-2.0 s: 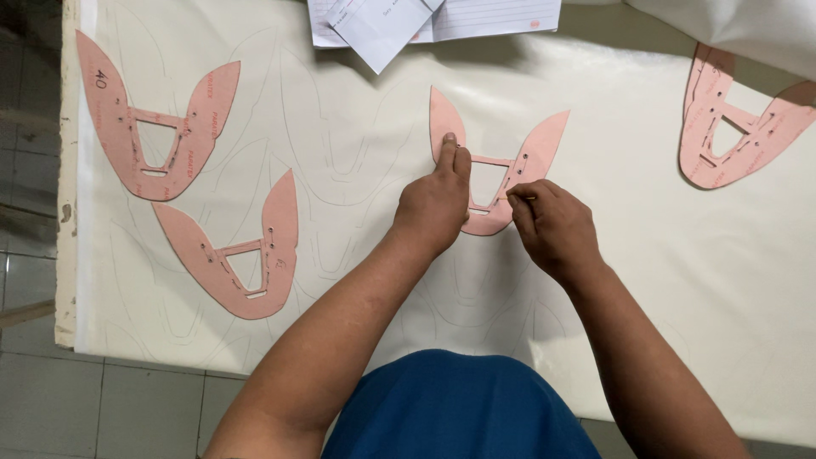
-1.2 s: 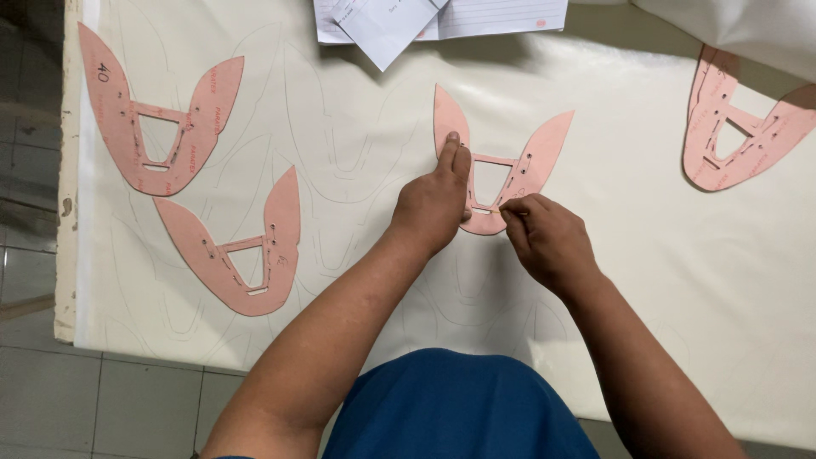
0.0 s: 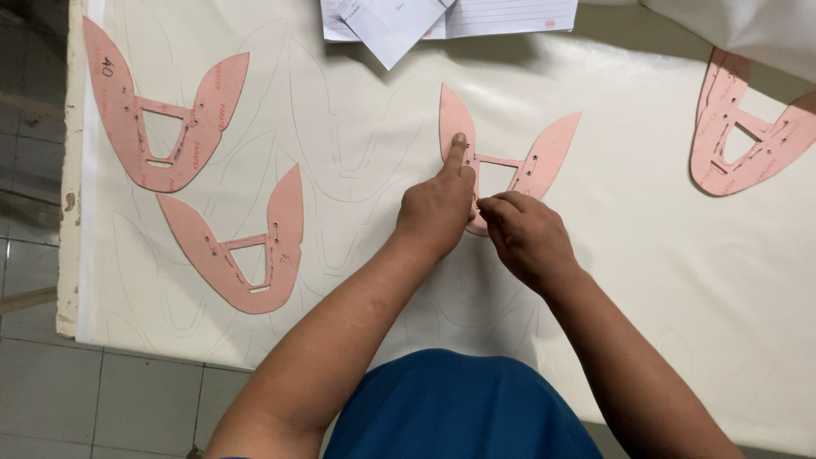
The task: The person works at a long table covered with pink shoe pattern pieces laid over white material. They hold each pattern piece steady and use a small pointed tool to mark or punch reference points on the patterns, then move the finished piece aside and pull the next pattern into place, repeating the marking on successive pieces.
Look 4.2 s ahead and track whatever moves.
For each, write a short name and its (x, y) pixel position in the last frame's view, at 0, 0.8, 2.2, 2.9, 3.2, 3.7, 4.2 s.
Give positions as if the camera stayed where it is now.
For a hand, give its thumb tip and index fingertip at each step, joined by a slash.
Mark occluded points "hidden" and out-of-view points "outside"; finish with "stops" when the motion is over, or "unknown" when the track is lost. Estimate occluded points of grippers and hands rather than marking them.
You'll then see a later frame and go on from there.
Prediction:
pink shoe pattern piece, size 38: (500, 162) (491, 160) (483, 158) (433, 179) (399, 206) (402, 199) (400, 199)
thin gold marking tool: (481, 210) (496, 170) (495, 146) (561, 221) (560, 278) (507, 292) (504, 295)
left hand: (462, 206)/(459, 187) (464, 212)/(457, 187) (463, 204)/(459, 185) (417, 236)/(401, 207) (402, 273)/(386, 235) (401, 261)/(386, 224) (399, 262)/(385, 224)
right hand: (487, 214)/(483, 205) (490, 174)/(489, 169) (489, 148)/(489, 143) (546, 229)/(534, 215) (541, 275)/(518, 278) (487, 296)/(484, 289) (485, 298)/(482, 290)

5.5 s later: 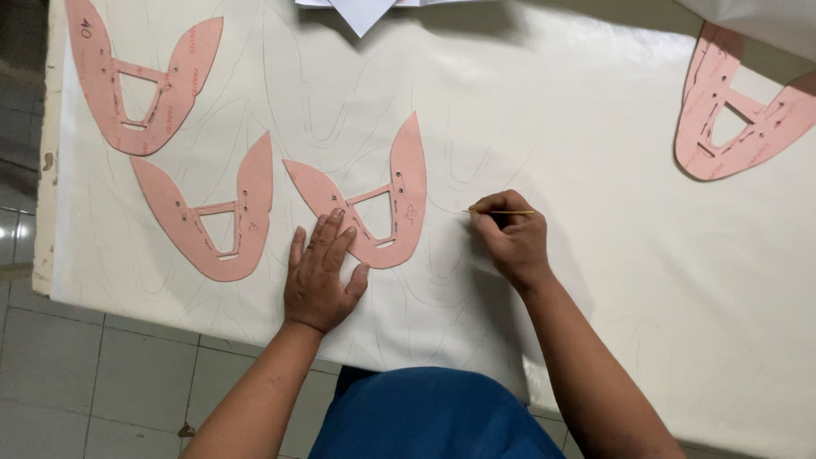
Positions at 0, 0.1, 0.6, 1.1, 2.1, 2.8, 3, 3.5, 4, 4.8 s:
pink shoe pattern piece, size 38: (369, 195) (366, 196) (358, 196) (359, 186) stops
pink shoe pattern piece, size 37: (743, 103) (743, 103) (743, 105) (722, 198) (720, 184) (594, 221) (572, 233) (570, 232) (670, 271) (568, 253)
pink shoe pattern piece, size 36: (745, 107) (745, 107) (747, 109) (727, 192) outside stops
thin gold marking tool: (501, 212) (511, 209) (658, 200) (694, 236) hidden hidden (605, 238) (623, 235) (613, 243) (598, 254)
left hand: (361, 267)/(351, 230) (358, 270)/(347, 232) (342, 267)/(331, 231) (347, 248)/(335, 213) (416, 277)/(400, 241) (436, 292)/(408, 247) (447, 278)/(435, 244) (515, 252)/(505, 199) (506, 246)/(498, 202) (506, 255)/(503, 197)
right hand: (477, 213)/(478, 210) (493, 211)/(490, 205) (652, 189)/(655, 151) (657, 248)/(686, 247) (662, 243)/(685, 215) (573, 253)/(625, 233) (572, 252)/(611, 235) (601, 238)/(609, 223) (659, 249)/(664, 229) (592, 265)/(592, 246)

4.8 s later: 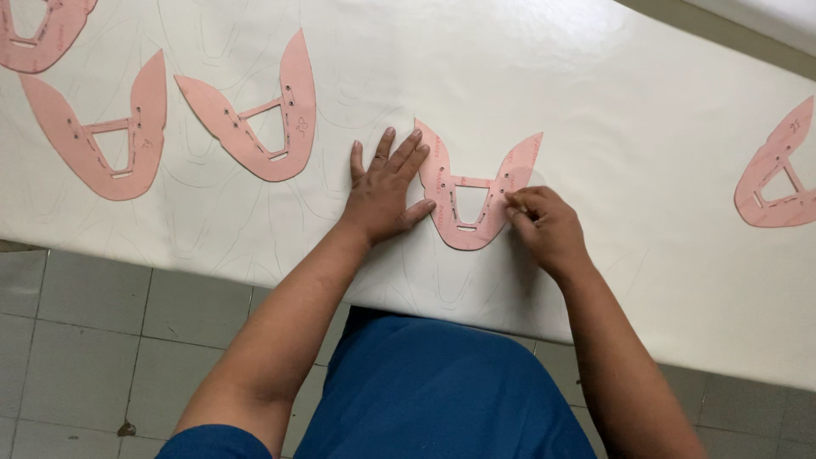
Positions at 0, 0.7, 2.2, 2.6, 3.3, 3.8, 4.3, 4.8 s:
thin gold marking tool: (516, 201) (542, 176) (543, 179) (542, 180) (541, 183) (541, 185) (537, 184) (517, 149)
left hand: (431, 206)/(424, 147) (429, 200)/(424, 148) (434, 212)/(423, 154) (433, 214)/(422, 155) (439, 203)/(435, 173) (437, 224)/(441, 172) (433, 223)/(437, 171) (458, 204)/(451, 172)
right hand: (511, 211)/(511, 196) (512, 202)/(534, 162) (510, 206)/(534, 166) (510, 206)/(534, 166) (510, 205)/(536, 170) (511, 207)/(534, 172) (511, 209)/(534, 172) (500, 142)/(498, 138)

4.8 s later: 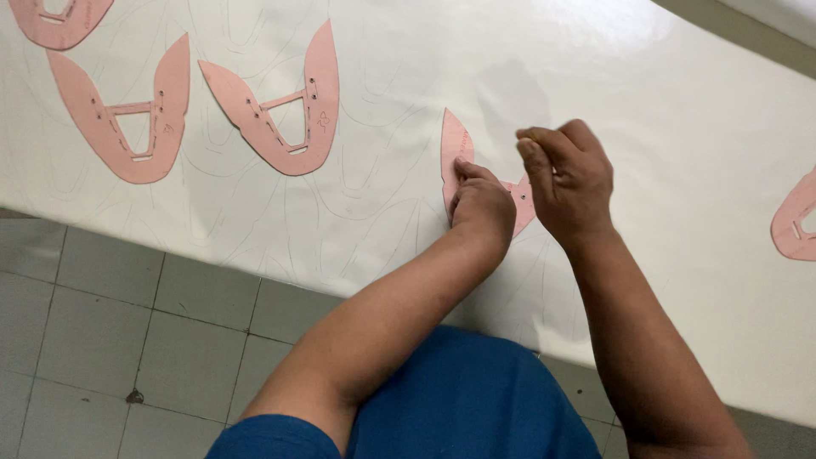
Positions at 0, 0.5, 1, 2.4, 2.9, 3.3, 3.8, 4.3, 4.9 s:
thin gold marking tool: (542, 156) (453, 180) (459, 107) (501, 185) (505, 215) (535, 182) (540, 174) (594, 141) (537, 227)
left hand: (475, 205)/(471, 173) (483, 212)/(485, 183) (478, 217)/(481, 191) (456, 204)/(465, 175) (462, 206)/(469, 179) (464, 212)/(494, 181) (463, 217)/(499, 181) (461, 215)/(501, 179) (463, 209)/(498, 179)
right hand: (525, 147)/(523, 143) (450, 184)/(449, 191) (456, 103)/(457, 111) (503, 181)/(500, 180) (512, 219)/(513, 219) (540, 183)/(536, 180) (545, 172)/(544, 172) (599, 137)/(597, 138) (540, 235)/(539, 228)

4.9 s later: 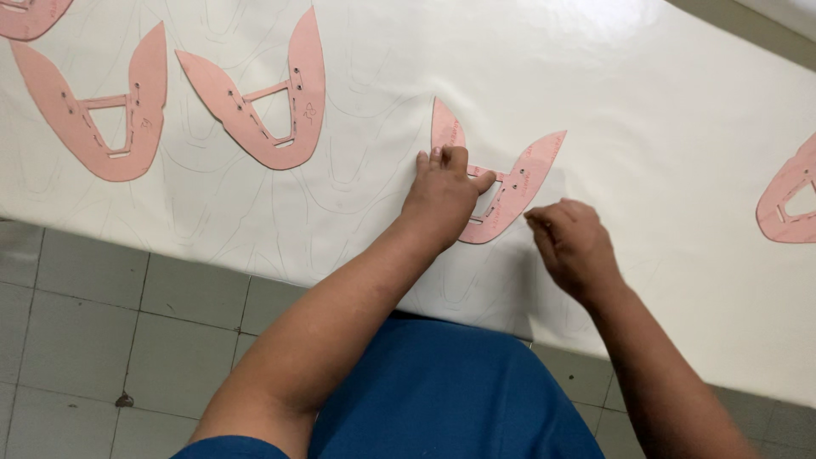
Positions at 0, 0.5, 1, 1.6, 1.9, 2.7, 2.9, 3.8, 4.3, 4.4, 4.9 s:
pink shoe pattern piece, size 37: (487, 175) (493, 175) (495, 174) (500, 175) (503, 176) (484, 172) stops
thin gold marking tool: (528, 217) (466, 229) (468, 187) (449, 164) (460, 96) (472, 181) (473, 196) (474, 215) (505, 206) (511, 211) (503, 211)
left hand: (454, 201)/(489, 170) (454, 198)/(456, 177) (481, 204)/(489, 163) (495, 214)/(496, 173) (501, 165)/(460, 135) (442, 190)/(449, 188) (442, 196)/(449, 192) (447, 200)/(449, 188) (447, 202)/(455, 182) (445, 203)/(454, 170) (445, 202)/(450, 184)
right hand: (531, 224)/(531, 218) (466, 240)/(459, 231) (477, 192)/(471, 188) (455, 168)/(451, 172) (465, 99)/(462, 97) (482, 191)/(478, 183) (481, 200)/(475, 195) (486, 227)/(482, 220) (511, 210)/(512, 206) (511, 210)/(512, 204) (505, 213)/(508, 207)

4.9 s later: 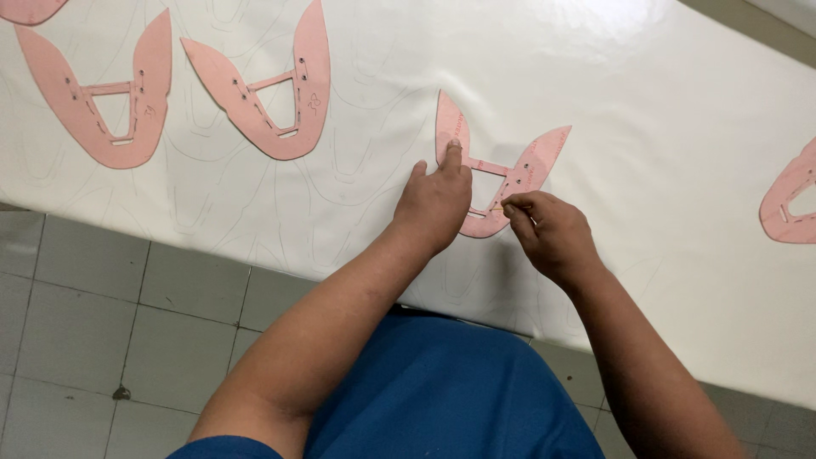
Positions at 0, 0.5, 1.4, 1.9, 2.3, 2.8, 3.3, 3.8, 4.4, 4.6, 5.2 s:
pink shoe pattern piece, size 37: (490, 167) (488, 167) (486, 169) (487, 169) (487, 169) (485, 171) (489, 172) (490, 175) (511, 224) (545, 242) (539, 159)
thin gold marking tool: (505, 208) (518, 193) (548, 167) (540, 179) (526, 173) (476, 152) (469, 168) hidden hidden hidden hidden
left hand: (447, 198)/(452, 180) (448, 198)/(450, 183) (446, 200)/(448, 183) (445, 202)/(449, 182) (454, 215)/(448, 183) (456, 216)/(452, 181) (457, 209)/(454, 172) (461, 226)/(458, 192) (478, 224)/(451, 206) (537, 264)/(542, 222) (468, 177)/(474, 154)
right hand: (507, 210)/(510, 204) (523, 194)/(526, 190) (550, 167)/(550, 162) (547, 175)/(544, 174) (529, 173)/(531, 170) (481, 155)/(479, 150) (475, 174)/(472, 167) (518, 216)/(516, 197) (530, 264)/(529, 236) (549, 268)/(550, 237) (607, 173)/(614, 160)

